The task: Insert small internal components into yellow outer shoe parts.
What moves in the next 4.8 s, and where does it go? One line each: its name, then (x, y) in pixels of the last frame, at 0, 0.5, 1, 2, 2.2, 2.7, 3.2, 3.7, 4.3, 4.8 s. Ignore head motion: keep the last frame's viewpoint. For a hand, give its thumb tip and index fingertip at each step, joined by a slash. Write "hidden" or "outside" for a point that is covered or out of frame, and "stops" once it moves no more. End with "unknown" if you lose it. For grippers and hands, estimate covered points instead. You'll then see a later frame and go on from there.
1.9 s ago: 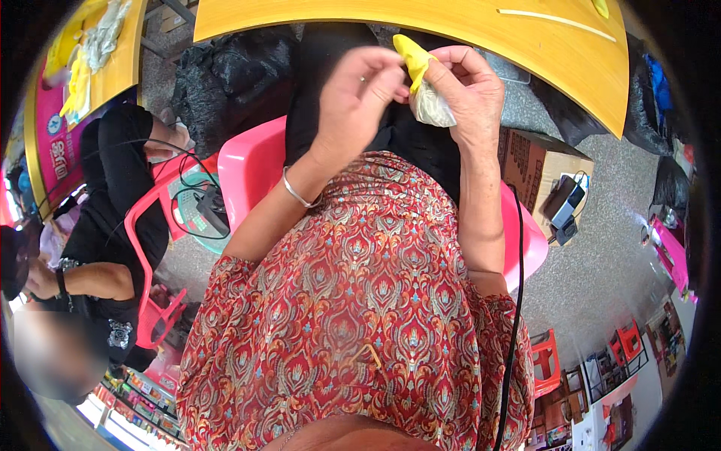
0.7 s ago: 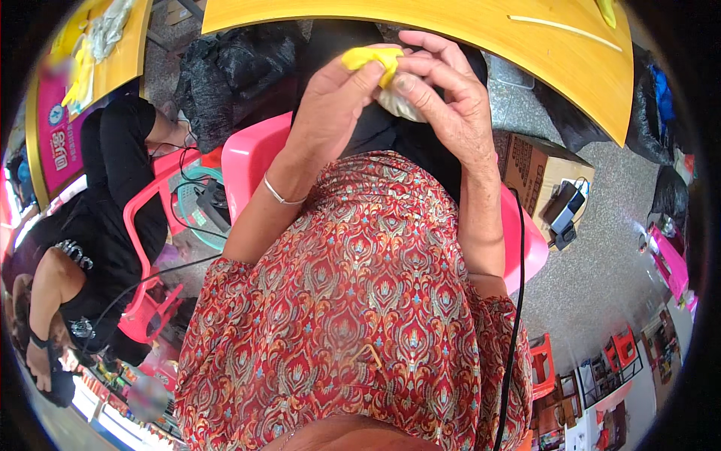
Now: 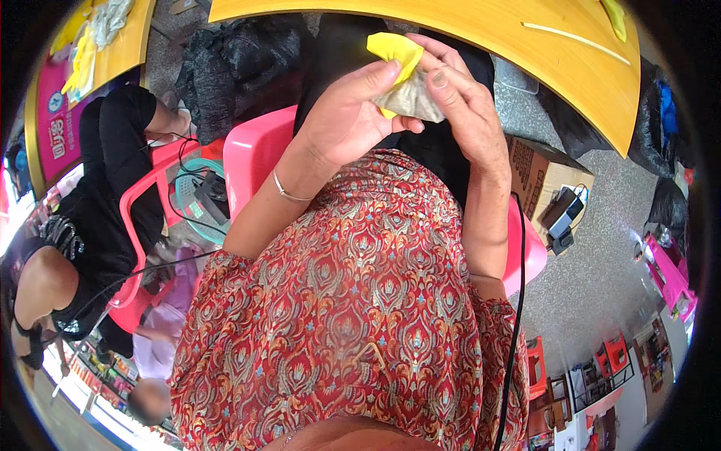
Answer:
yellow soft shoe cover: (397, 53) (407, 57) (403, 56) (406, 62) (404, 66) (421, 66) (415, 62) (415, 59) (418, 58) (408, 72)
small gray filled plastic pouch: (413, 98) (420, 102) (422, 102) (420, 110) (418, 103) (427, 102) (422, 87) (417, 84) (422, 90) (411, 102)
left hand: (384, 65)/(418, 64) (400, 68)/(428, 70) (394, 65)/(424, 69) (410, 82)/(426, 83) (394, 67)/(426, 72) (440, 111)/(443, 102) (420, 85)/(410, 67) (416, 77)/(409, 61) (408, 81)/(402, 72) (394, 49)/(422, 58)
right hand: (422, 82)/(406, 59) (425, 77)/(420, 56) (436, 77)/(425, 54) (432, 83)/(421, 57) (429, 91)/(423, 51) (426, 70)/(432, 53) (432, 71)/(433, 46) (422, 77)/(430, 48) stops

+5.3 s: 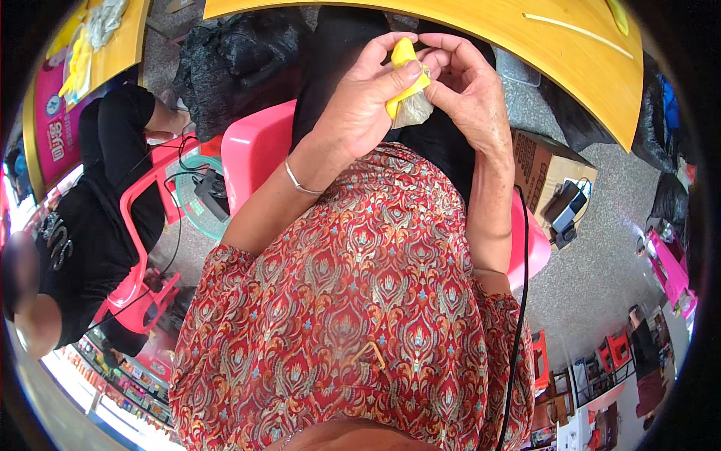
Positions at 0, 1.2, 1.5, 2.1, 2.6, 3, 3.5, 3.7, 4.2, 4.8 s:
yellow soft shoe cover: (404, 65) (378, 49) (364, 53) (359, 46) (366, 43) (381, 31) (379, 38) (377, 34) (380, 37) (372, 31)
small gray filled plastic pouch: (412, 108) (417, 56) (396, 60) (390, 72) (404, 71) (415, 71) (421, 63) (419, 61) (414, 64) (410, 67)
left hand: (414, 62)/(416, 43) (375, 62)/(384, 36) (353, 46)/(365, 37) (326, 31)/(343, 26) (336, 31)/(359, 26) (377, 59)/(364, 49) (379, 54)/(372, 52) (371, 45)/(355, 43) (377, 57)/(370, 50) (370, 63)/(367, 61)
right hand: (419, 80)/(422, 44) (426, 70)/(433, 39) (390, 80)/(390, 25) (383, 87)/(385, 59) (397, 81)/(386, 54) (404, 82)/(396, 52) (410, 78)/(405, 50) (411, 77)/(404, 51) (405, 82)/(396, 51) (405, 75)/(398, 47)

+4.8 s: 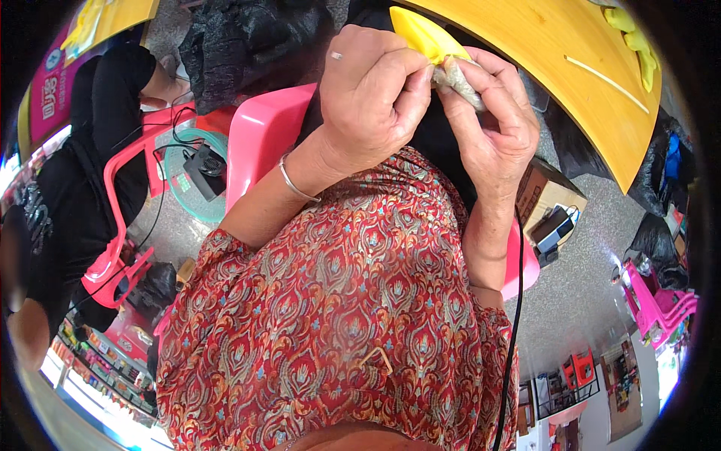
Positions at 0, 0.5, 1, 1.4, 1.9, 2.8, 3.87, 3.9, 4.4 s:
yellow soft shoe cover: (429, 37) (424, 41) (438, 40) (455, 35) (447, 41) (439, 36) (449, 45) (450, 46) (461, 62)
small gray filled plastic pouch: (458, 83) (459, 84) (469, 77) (470, 74) (481, 80) (460, 77) (485, 90) stops
left hand: (418, 69)/(421, 67) (413, 70)/(412, 67) (423, 80)/(415, 72) (434, 63)/(430, 53) (435, 82)/(432, 73) (422, 68)/(419, 63) (443, 74)/(446, 68) (443, 74)/(447, 71) (453, 65)/(435, 18)
right hand: (448, 89)/(452, 61) (442, 82)/(454, 69) (451, 73)/(463, 67) (456, 74)/(465, 64) (467, 70)/(482, 57) (440, 86)/(452, 72) (462, 77)/(476, 52) (461, 77)/(475, 51) (470, 71)/(484, 60)

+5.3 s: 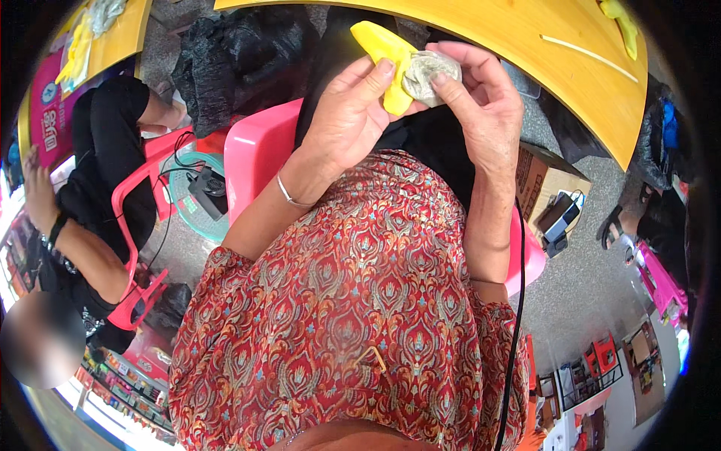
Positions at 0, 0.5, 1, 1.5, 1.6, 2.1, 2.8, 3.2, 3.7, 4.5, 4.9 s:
yellow soft shoe cover: (389, 59) (393, 64) (382, 57) (377, 48) (380, 50) (402, 46) (403, 44) (412, 49) (423, 41) (413, 54) (427, 39)
small gray filled plastic pouch: (430, 77) (431, 89) (417, 82) (407, 63) (410, 60) (444, 69) (433, 86) (437, 91) (441, 85) (433, 90) (432, 86)
left hand: (384, 63)/(404, 50) (384, 74)/(409, 69) (367, 73)/(387, 65) (361, 58)/(401, 49) (362, 61)/(397, 55) (401, 49)/(435, 37) (381, 39)/(434, 22) (417, 70)/(426, 30) (417, 79)/(408, 67) (412, 92)/(404, 83) (409, 65)/(406, 64)
right hand: (436, 80)/(438, 50) (398, 107)/(404, 74) (408, 89)/(430, 67) (390, 95)/(389, 75) (382, 93)/(381, 73) (430, 83)/(464, 39) (431, 85)/(438, 60) (423, 83)/(434, 48) (433, 70)/(444, 47) (422, 80)/(430, 57) (429, 77)/(446, 60)

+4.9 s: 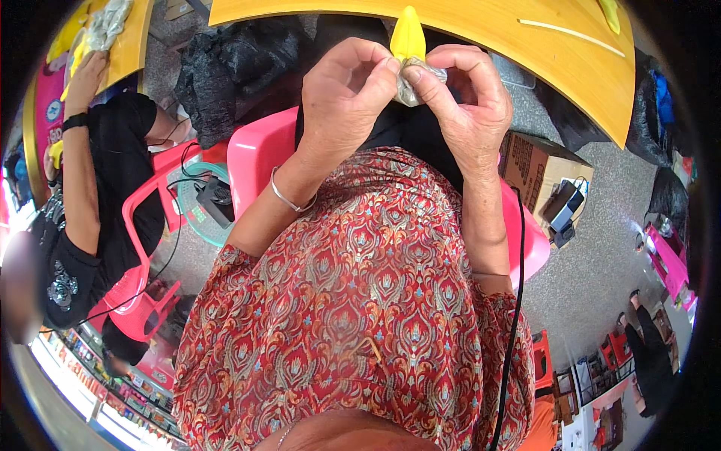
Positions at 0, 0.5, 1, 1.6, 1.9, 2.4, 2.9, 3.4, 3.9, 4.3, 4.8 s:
yellow soft shoe cover: (408, 38) (385, 31) (393, 41) (417, 44) (427, 40) (402, 44) (392, 43) (389, 54) (395, 40) (391, 47) (392, 53)
small gray filled plastic pouch: (418, 83) (409, 81) (411, 85) (431, 82) (437, 77) (427, 75) (417, 71) (420, 73) (422, 68) (423, 70) (424, 76)
left hand: (394, 65)/(391, 64) (383, 61)/(382, 59) (393, 80)/(383, 72) (410, 85)/(401, 75) (418, 85)/(410, 64) (409, 78)/(403, 73) (397, 54)/(411, 47) (383, 52)/(406, 46) (396, 71)/(388, 62) (395, 81)/(390, 76) (391, 80)/(391, 77)
right hand: (414, 75)/(429, 57) (404, 89)/(402, 60) (405, 80)/(402, 61) (425, 66)/(429, 55) (434, 63)/(437, 52) (421, 92)/(418, 49) (416, 70)/(415, 41) (410, 74)/(416, 41) (416, 69)/(422, 37) (412, 70)/(418, 40) (409, 69)/(417, 51)

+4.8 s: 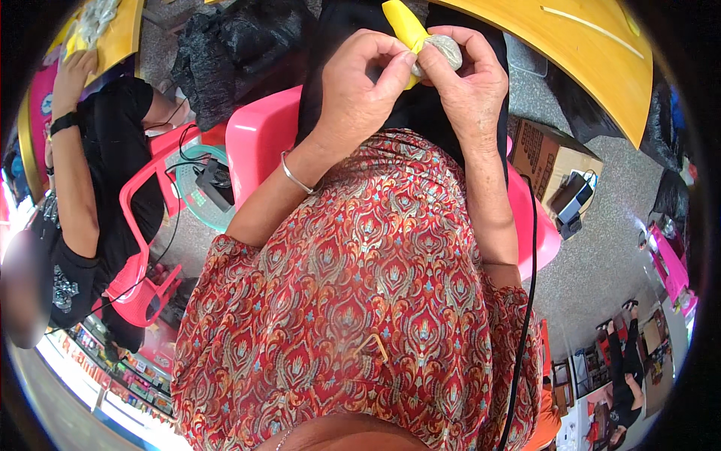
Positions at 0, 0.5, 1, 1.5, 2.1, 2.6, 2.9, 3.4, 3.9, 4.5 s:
yellow soft shoe cover: (406, 30) (399, 36) (397, 33) (432, 37) (427, 39) (391, 51) (388, 53) (445, 24) (422, 47) (389, 36)
small gray filled plastic pouch: (439, 55) (435, 54) (442, 54) (461, 62) (463, 51) (429, 74) (426, 79) (483, 60) (459, 66) (428, 54)
left hand: (403, 59)/(403, 55) (396, 59)/(399, 49) (408, 66)/(404, 63) (445, 76)/(432, 66) (437, 44)/(445, 33) (410, 41)/(421, 27) (399, 30)/(435, 12) (434, 43)/(436, 8) (427, 45)/(440, 35) (388, 31)/(408, 20)
right hand: (423, 47)/(432, 29) (419, 67)/(425, 23) (426, 63)/(429, 34) (442, 75)/(444, 45) (443, 53)/(459, 32) (425, 86)/(414, 56) (416, 96)/(405, 62) (458, 66)/(454, 36) (436, 68)/(434, 46) (420, 71)/(415, 15)

